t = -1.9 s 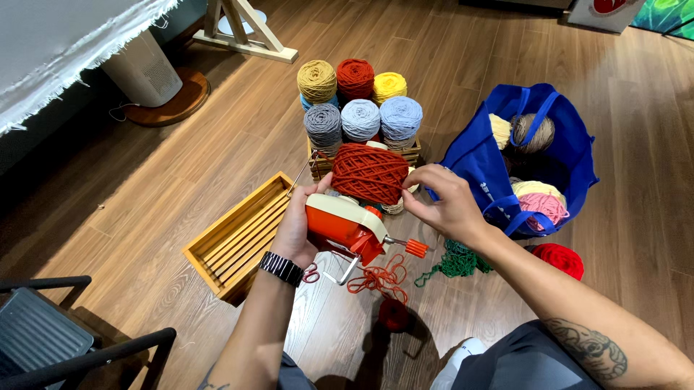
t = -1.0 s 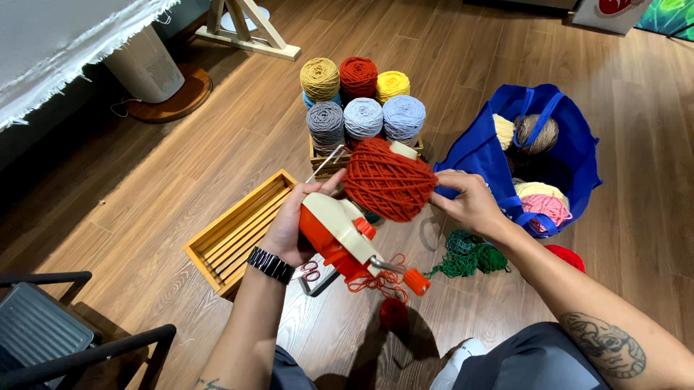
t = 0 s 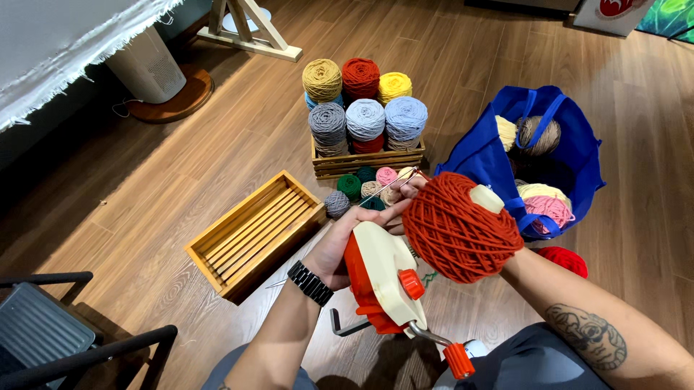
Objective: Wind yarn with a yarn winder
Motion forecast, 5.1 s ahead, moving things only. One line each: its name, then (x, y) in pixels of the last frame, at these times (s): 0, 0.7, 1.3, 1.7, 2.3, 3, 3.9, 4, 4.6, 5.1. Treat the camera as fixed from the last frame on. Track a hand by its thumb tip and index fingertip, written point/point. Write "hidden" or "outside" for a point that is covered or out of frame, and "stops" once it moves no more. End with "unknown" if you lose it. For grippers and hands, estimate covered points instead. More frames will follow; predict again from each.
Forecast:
orange and cream yarn winder: (383, 276) (382, 278) (381, 239) (378, 234) (359, 212) (360, 212) (358, 207) (359, 208) (335, 202) (345, 213)
large rust-red yarn cake: (460, 227) (463, 224) (410, 169) (400, 161) (359, 144) (347, 138) (336, 135) (343, 133) (318, 129) (333, 143)
left hand: (379, 211)/(413, 199) (377, 211)/(415, 198) (346, 194)/(365, 185) (342, 193)/(363, 191) (317, 183)/(336, 178) (325, 188)/(333, 181) (335, 186)/(339, 183) (337, 186)/(335, 187) (314, 182)/(305, 190) (326, 190)/(313, 197)
right hand: (456, 201)/(439, 187) (455, 210)/(439, 195) (414, 225)/(399, 209) (409, 236)/(395, 220) (397, 255)/(388, 234) (373, 219)/(376, 187) (410, 166)/(401, 176) (412, 169)/(403, 172) (377, 220)/(371, 205) (381, 221)/(386, 205)

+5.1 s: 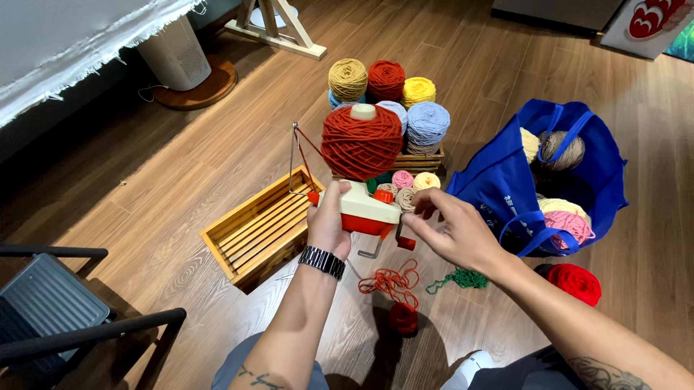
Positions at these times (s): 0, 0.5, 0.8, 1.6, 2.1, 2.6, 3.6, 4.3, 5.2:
orange and cream yarn winder: (367, 210) (379, 219) (393, 233) (391, 237) (386, 234) (387, 237) (402, 246) (407, 281) (395, 260)
large rust-red yarn cake: (361, 141) (382, 152) (414, 169) (425, 179) (423, 178) (433, 185) (453, 187) (502, 262) (475, 208)
left hand: (352, 186)/(335, 192) (370, 194)/(348, 193) (397, 210)/(368, 201) (393, 210)/(351, 195) (394, 212)/(347, 189) (398, 217)/(345, 186) (404, 219)/(389, 186) (424, 255)/(429, 234) (405, 224)/(410, 204)
right hand: (406, 221)/(411, 206) (414, 203)/(437, 159) (409, 191)/(440, 137) (458, 167)/(446, 162) (454, 181)/(449, 162) (458, 176)/(447, 173) (486, 167)/(470, 156) (463, 198)/(431, 213) (427, 229)/(428, 233)

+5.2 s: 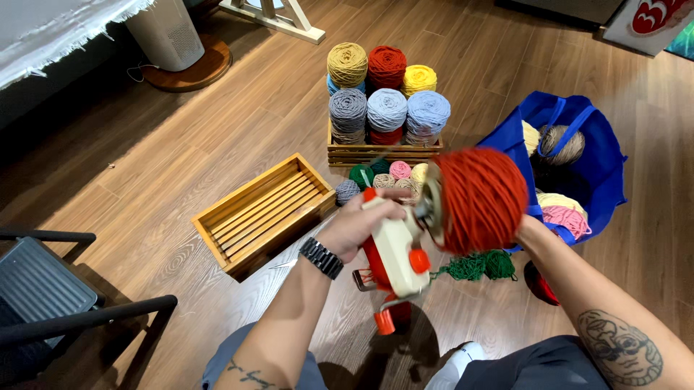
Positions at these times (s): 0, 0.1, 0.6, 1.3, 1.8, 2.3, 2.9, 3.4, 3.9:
orange and cream yarn winder: (394, 251) (383, 230) (369, 222) (382, 269) (368, 258) (362, 227) (381, 224) (397, 230) (407, 239)
large rust-red yarn cake: (477, 200) (443, 167) (412, 162) (460, 257) (455, 246) (427, 179) (416, 162) (405, 166) (407, 169)
left hand: (405, 216)/(410, 195) (383, 194)/(387, 178) (373, 189)/(370, 173) (406, 240)/(407, 232) (389, 222)/(395, 218) (371, 192)/(372, 188) (387, 194)/(385, 180) (396, 196)/(388, 183) (404, 204)/(391, 189)
right hand: (426, 221)/(427, 225) (436, 229)/(437, 232) (531, 164)/(517, 158) (520, 140)/(503, 140) (498, 177)/(509, 188) (426, 234)/(418, 208) (408, 209)/(420, 228) (423, 193)/(451, 166) (424, 177)/(427, 174)

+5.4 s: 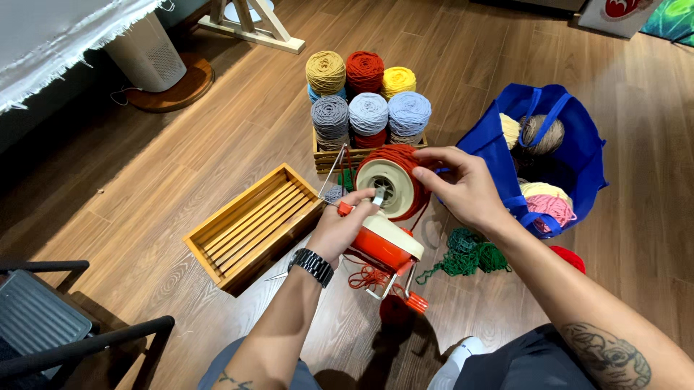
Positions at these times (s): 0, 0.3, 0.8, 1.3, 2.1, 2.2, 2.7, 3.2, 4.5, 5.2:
orange and cream yarn winder: (385, 241) (379, 233) (367, 227) (351, 222) (327, 231) (325, 233) (331, 276) (339, 256) (339, 259) (329, 238)
large rust-red yarn cake: (394, 181) (385, 168) (391, 165) (378, 155) (360, 159) (362, 159) (402, 228) (389, 209) (389, 216) (370, 184)
left hand: (385, 208)/(384, 194) (371, 200)/(372, 184) (359, 193)/(364, 179) (337, 191)/(347, 172) (311, 188)/(335, 175) (311, 190)/(337, 175) (339, 236)/(373, 218) (348, 220)/(357, 213) (351, 227)/(358, 220) (332, 201)/(340, 192)
right hand: (416, 170)/(414, 154) (405, 182)/(414, 161) (428, 167)/(426, 158) (407, 191)/(420, 175) (411, 196)/(399, 195) (411, 198)/(400, 196) (422, 209)/(422, 214) (418, 192)/(413, 201) (423, 190)/(419, 194) (398, 231)/(408, 249)

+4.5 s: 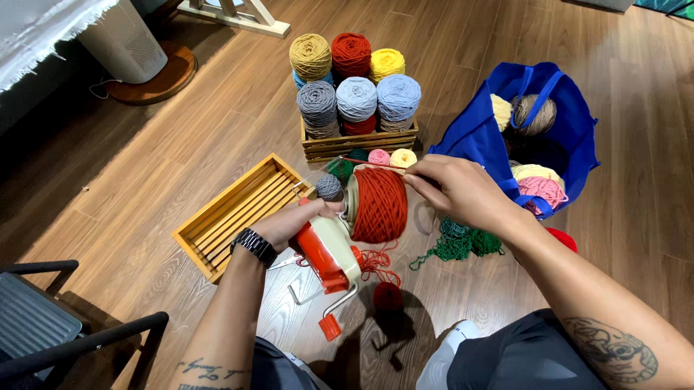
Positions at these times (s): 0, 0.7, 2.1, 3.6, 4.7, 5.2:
orange and cream yarn winder: (327, 249) (317, 228) (325, 257) (315, 236) (325, 251) (311, 229)
large rust-red yarn cake: (377, 204) (357, 171) (375, 212) (353, 187) (371, 210) (355, 172)
left hand: (338, 217)/(346, 209) (318, 190)/(327, 181) (335, 217)/(335, 219) (319, 201)/(321, 204) (335, 217)/(334, 222) (307, 188)/(323, 187)
right hand: (411, 176)/(407, 181) (384, 220)/(396, 237) (408, 181)/(415, 189) (379, 231)/(378, 234) (397, 185)/(400, 192) (372, 234)/(378, 238)

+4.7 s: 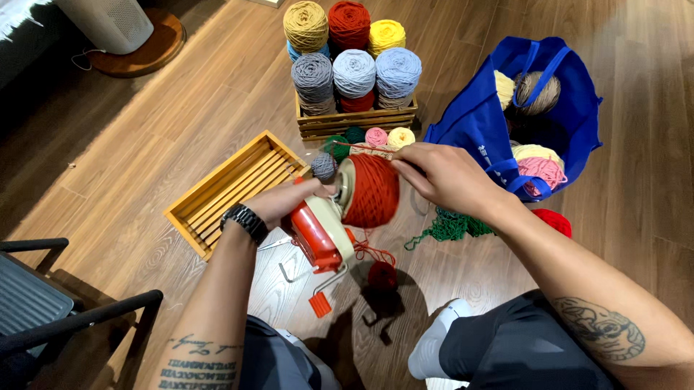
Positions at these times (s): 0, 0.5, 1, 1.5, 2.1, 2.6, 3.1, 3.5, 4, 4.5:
orange and cream yarn winder: (321, 231) (307, 208) (315, 255) (311, 218) (306, 236) (319, 241) (312, 213) (309, 253) (320, 246) (319, 217)
large rust-red yarn cake: (369, 190) (352, 150) (389, 219) (351, 169) (374, 181) (370, 201) (357, 155) (387, 215) (377, 210) (361, 166)
left hand: (331, 196)/(330, 202) (302, 165)/(319, 165) (331, 215)/(353, 212) (318, 180)/(309, 187) (313, 188)/(339, 182) (335, 206)/(332, 210) (309, 171)/(325, 172) (323, 211)/(346, 204) (334, 214)/(342, 211) (323, 178)/(324, 188)
right hand: (396, 163)/(399, 170) (369, 213)/(375, 218) (392, 176)/(390, 177) (369, 208)/(375, 212) (393, 205)/(391, 197) (388, 171)/(386, 172) (362, 227)/(374, 235) (396, 192)/(401, 189) (391, 169)/(388, 177) (367, 223)/(375, 234)

